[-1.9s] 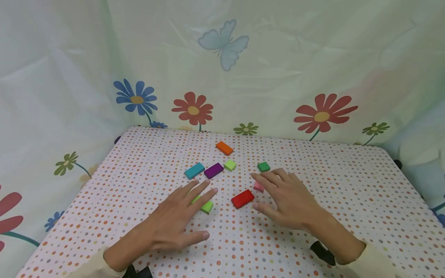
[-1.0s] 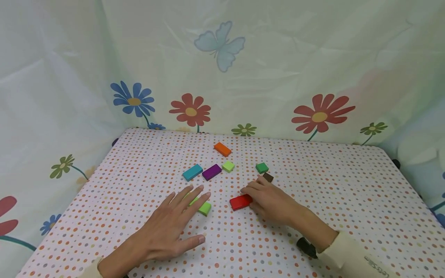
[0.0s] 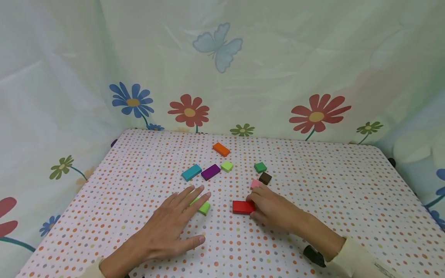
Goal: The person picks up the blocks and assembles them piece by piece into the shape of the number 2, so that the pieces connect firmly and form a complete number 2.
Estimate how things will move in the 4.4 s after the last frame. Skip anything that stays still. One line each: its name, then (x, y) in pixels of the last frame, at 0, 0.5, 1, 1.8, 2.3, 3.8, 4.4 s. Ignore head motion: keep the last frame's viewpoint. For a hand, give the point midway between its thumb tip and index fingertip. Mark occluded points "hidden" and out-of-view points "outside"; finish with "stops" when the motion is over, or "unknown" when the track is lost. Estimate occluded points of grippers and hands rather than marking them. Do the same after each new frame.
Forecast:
red rectangular block: (244, 207) (249, 220) (251, 229) (253, 236) (253, 237) (250, 239) (250, 239)
right hand: (258, 209) (263, 222) (266, 233) (267, 239) (264, 239) (226, 212) (217, 212)

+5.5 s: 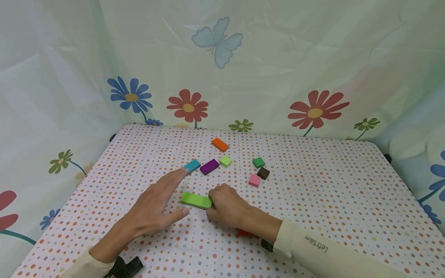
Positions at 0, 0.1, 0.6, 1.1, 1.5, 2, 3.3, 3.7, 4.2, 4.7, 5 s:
long lime green block: (196, 200) (198, 201) (207, 203) (213, 212) (218, 219) (221, 225) stops
left hand: (197, 190) (197, 190) (204, 193) (210, 197) (209, 198) (212, 200) (212, 201) (212, 200) (213, 193) (210, 182) (212, 175)
right hand: (221, 209) (222, 208) (230, 207) (238, 215) (242, 222) (245, 227) (243, 228) (242, 218) (232, 200) (228, 176) (225, 167)

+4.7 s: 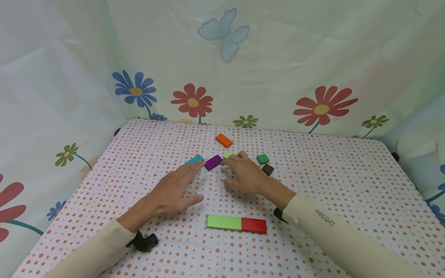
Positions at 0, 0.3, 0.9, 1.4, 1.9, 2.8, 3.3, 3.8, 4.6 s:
purple rectangular block: (213, 162) (213, 162) (213, 162) (213, 163) (215, 167) (220, 185) (221, 195) (222, 202) (222, 204)
left hand: (214, 178) (216, 171) (223, 157) (223, 156) (226, 160) (230, 178) (229, 186) (226, 191) (229, 206)
right hand: (232, 172) (228, 163) (225, 160) (226, 163) (228, 167) (234, 184) (235, 194) (236, 201) (235, 203)

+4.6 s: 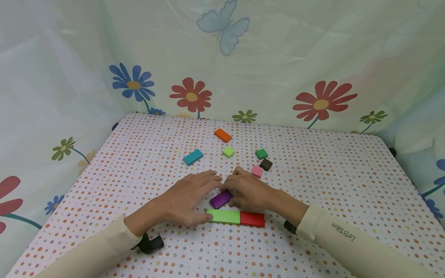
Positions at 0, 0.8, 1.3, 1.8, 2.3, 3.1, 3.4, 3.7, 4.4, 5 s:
teal rectangular block: (193, 157) (193, 157) (193, 157) (193, 157) (193, 157) (193, 157) (193, 157) (190, 154) (195, 158) (206, 162)
left hand: (228, 201) (229, 217) (230, 221) stops
right hand: (234, 198) (255, 179) (267, 172) (266, 173) (265, 173) (230, 156) (218, 154) (211, 155) (211, 160) (223, 162)

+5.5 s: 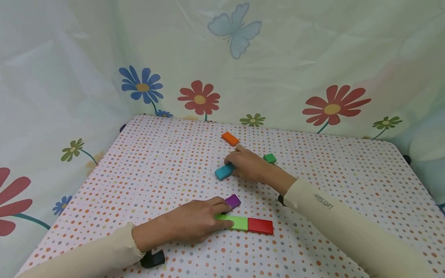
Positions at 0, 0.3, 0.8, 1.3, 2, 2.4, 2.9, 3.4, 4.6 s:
teal rectangular block: (225, 171) (229, 178) (236, 183) (243, 187) (246, 192) stops
right hand: (239, 169) (243, 175) (250, 181) (256, 185) (259, 191) (259, 191) (273, 179) (273, 178) (268, 182)

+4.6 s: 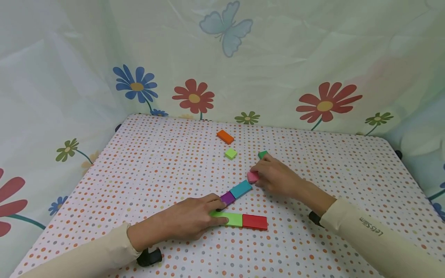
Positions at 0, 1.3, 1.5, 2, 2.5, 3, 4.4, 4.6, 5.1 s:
small dark brown square block: hidden hidden hidden hidden hidden (269, 167) (264, 166) (263, 166) (258, 167)
right hand: (263, 179) (262, 180) (262, 181) (263, 182) (269, 177) (278, 168) (277, 166) (275, 166) (269, 166)

